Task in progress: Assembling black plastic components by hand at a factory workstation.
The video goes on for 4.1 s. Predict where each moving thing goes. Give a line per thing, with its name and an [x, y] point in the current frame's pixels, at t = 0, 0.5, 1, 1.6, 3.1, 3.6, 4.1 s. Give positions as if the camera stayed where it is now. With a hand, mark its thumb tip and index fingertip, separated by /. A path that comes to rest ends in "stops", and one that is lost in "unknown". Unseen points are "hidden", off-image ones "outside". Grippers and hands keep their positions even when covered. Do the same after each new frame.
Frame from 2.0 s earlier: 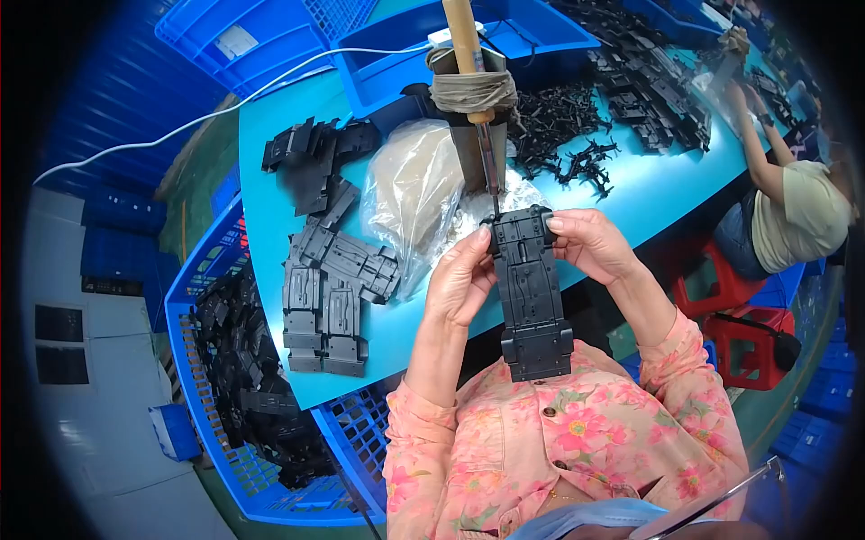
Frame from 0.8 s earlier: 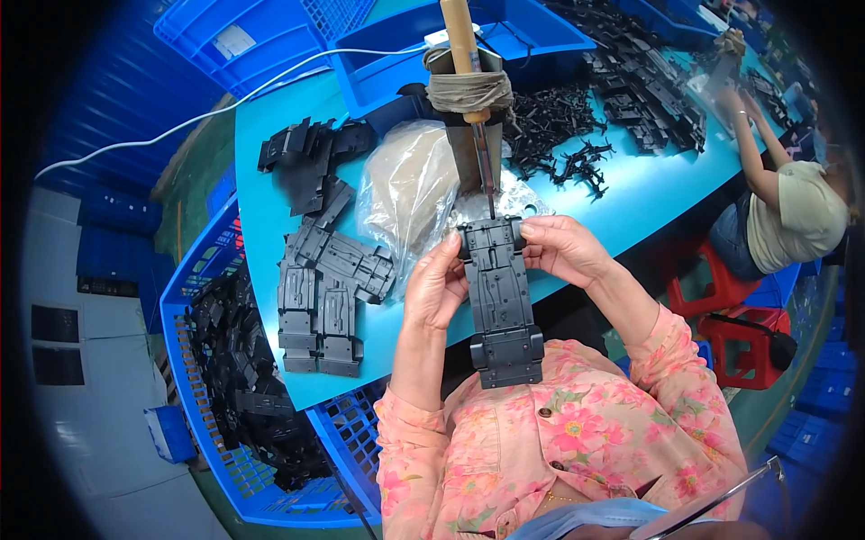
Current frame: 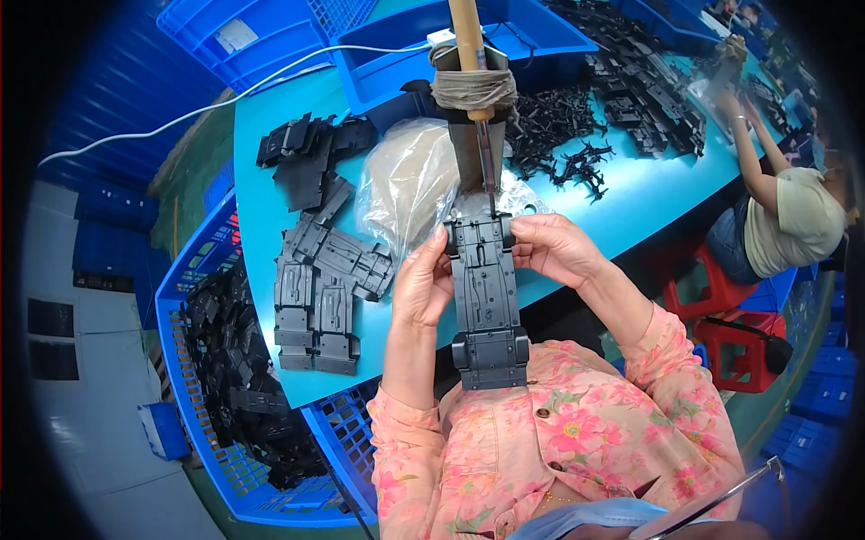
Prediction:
black plastic toy car chassis: [485, 301] [485, 301] [486, 304] [487, 303] [516, 295] stops

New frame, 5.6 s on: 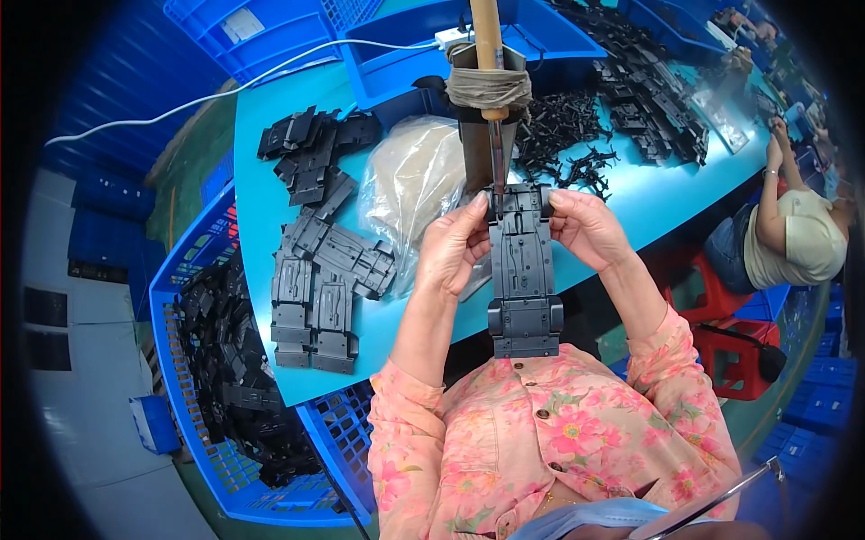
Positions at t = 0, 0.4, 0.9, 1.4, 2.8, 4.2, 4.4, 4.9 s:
black plastic toy car chassis: [522, 270] [521, 271] [522, 270] [521, 272] [485, 274] [488, 274] [490, 275] [500, 284]
left hand: [479, 197]/[487, 212] [480, 199]/[490, 212] [481, 198]/[491, 210] [481, 199]/[492, 208] [441, 202]/[450, 213] [444, 203]/[450, 210] [445, 203]/[451, 209] [457, 216]/[465, 216]
right hand: [558, 195]/[538, 199] [559, 196]/[539, 200] [559, 196]/[540, 201] [560, 199]/[545, 205] [519, 195]/[501, 201] [521, 196]/[506, 201] [523, 198]/[505, 203] [532, 209]/[517, 216]

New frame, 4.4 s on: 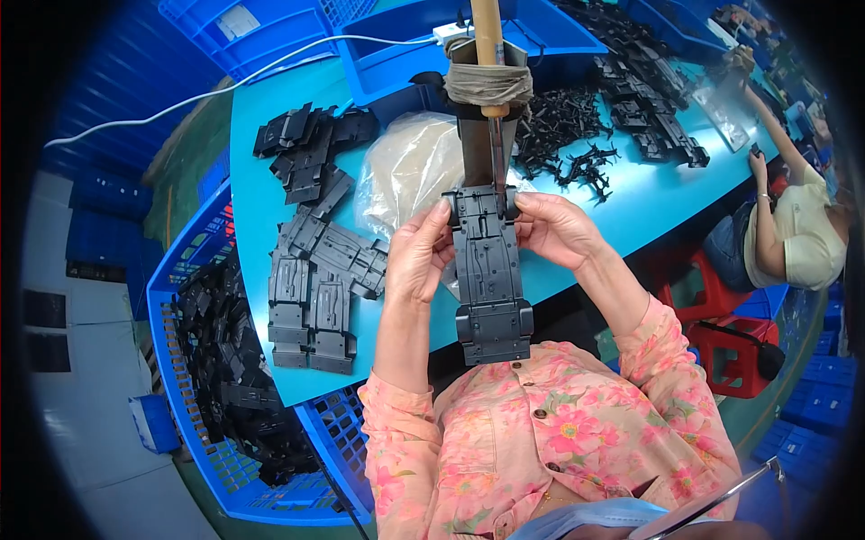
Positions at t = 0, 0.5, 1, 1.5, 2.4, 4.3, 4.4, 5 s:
black plastic toy car chassis: [488, 274] [499, 283] [618, 119] hidden hidden hidden hidden hidden
black plastic toy car chassis: [338, 252] [338, 252] [338, 252] [338, 252] [333, 265] [474, 321] [476, 321] [476, 292]
small black plastic axle piece: hidden hidden hidden hidden [601, 185] [554, 268] [556, 269] [559, 274]
left hand: [443, 201]/[449, 207] [455, 214]/[463, 214] [338, 271]/[335, 257] [329, 278]/[316, 269] [309, 245]/[279, 242] [464, 305]/[457, 280] [467, 304]/[457, 279] [448, 283]/[446, 273]
right hand: [522, 196]/[504, 201] [531, 207]/[515, 214] [678, 136]/[670, 128] [630, 166]/[620, 163] [604, 179]/[600, 173] [562, 264]/[558, 260] [565, 265]/[560, 260] [574, 272]/[555, 262]

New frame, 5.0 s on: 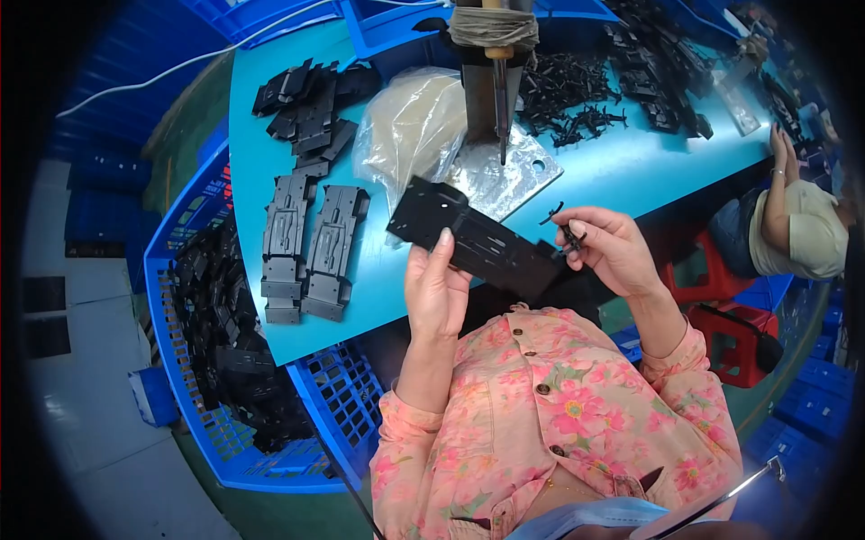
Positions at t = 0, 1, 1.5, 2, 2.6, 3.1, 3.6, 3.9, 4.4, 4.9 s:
black plastic toy car chassis: [476, 243] [517, 284] [547, 263] [542, 283] [538, 283] [541, 286] [537, 289] [525, 288] [516, 281] [518, 280]
small black plastic axle piece: [564, 229] [564, 209] [552, 214] [537, 220] [532, 214] hidden hidden hidden hidden hidden
left hand: [447, 234]/[445, 225] [521, 264]/[539, 242] [550, 262]/[540, 220] [546, 260]/[512, 212] [543, 257]/[518, 218] [545, 260]/[520, 222] [541, 259]/[519, 223] [516, 223]/[516, 215] [503, 212]/[506, 211] [505, 217]/[505, 214]
right hand: [579, 228]/[560, 217] [566, 218]/[555, 197] [592, 228]/[591, 210] [557, 236]/[553, 222] [564, 231]/[549, 214] [557, 233]/[553, 217] [557, 241]/[556, 229] [547, 232]/[534, 219] [547, 227]/[537, 206] [552, 225]/[548, 212]

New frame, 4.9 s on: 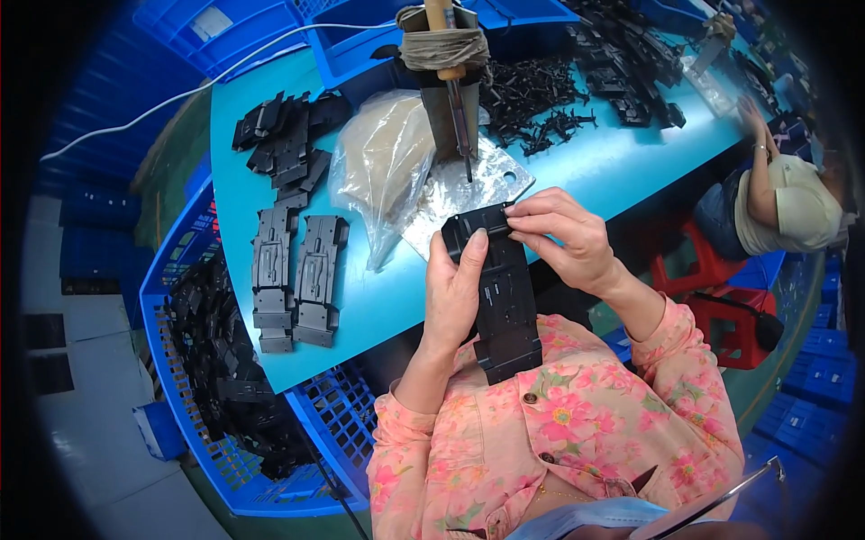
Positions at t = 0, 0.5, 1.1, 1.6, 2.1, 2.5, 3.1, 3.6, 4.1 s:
black plastic toy car chassis: [497, 293] [489, 297] [483, 257] [512, 280] [502, 268] [502, 263] stops
left hand: [475, 233]/[477, 230] [483, 242]/[472, 238] [519, 255]/[478, 217] [467, 214]/[474, 214] [457, 207]/[471, 208] [453, 202]/[469, 206] [450, 189]/[470, 195] stops
right hand: [524, 235]/[518, 224] [520, 242]/[515, 233] [507, 229]/[488, 220] [539, 198]/[511, 208] [527, 193]/[511, 201] [525, 194]/[508, 198] [530, 186]/[511, 192] stops

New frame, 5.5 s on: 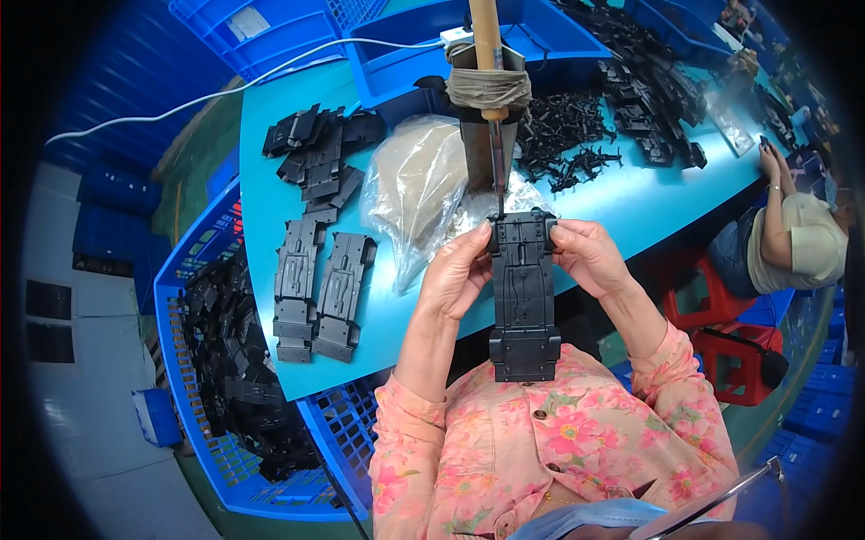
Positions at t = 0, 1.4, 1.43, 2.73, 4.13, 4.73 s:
black plastic toy car chassis: [523, 296] [506, 300] [504, 300] [484, 300] [467, 288] [466, 287]
left hand: [482, 224]/[500, 229] [465, 227]/[481, 234] [463, 227]/[479, 234] [446, 223]/[463, 228] [447, 206]/[462, 212] [447, 203]/[462, 209]
right hand: [558, 228]/[540, 233] [541, 225]/[524, 233] [540, 225]/[523, 233] [525, 225]/[515, 233] [525, 228]/[505, 223] [523, 228]/[506, 222]

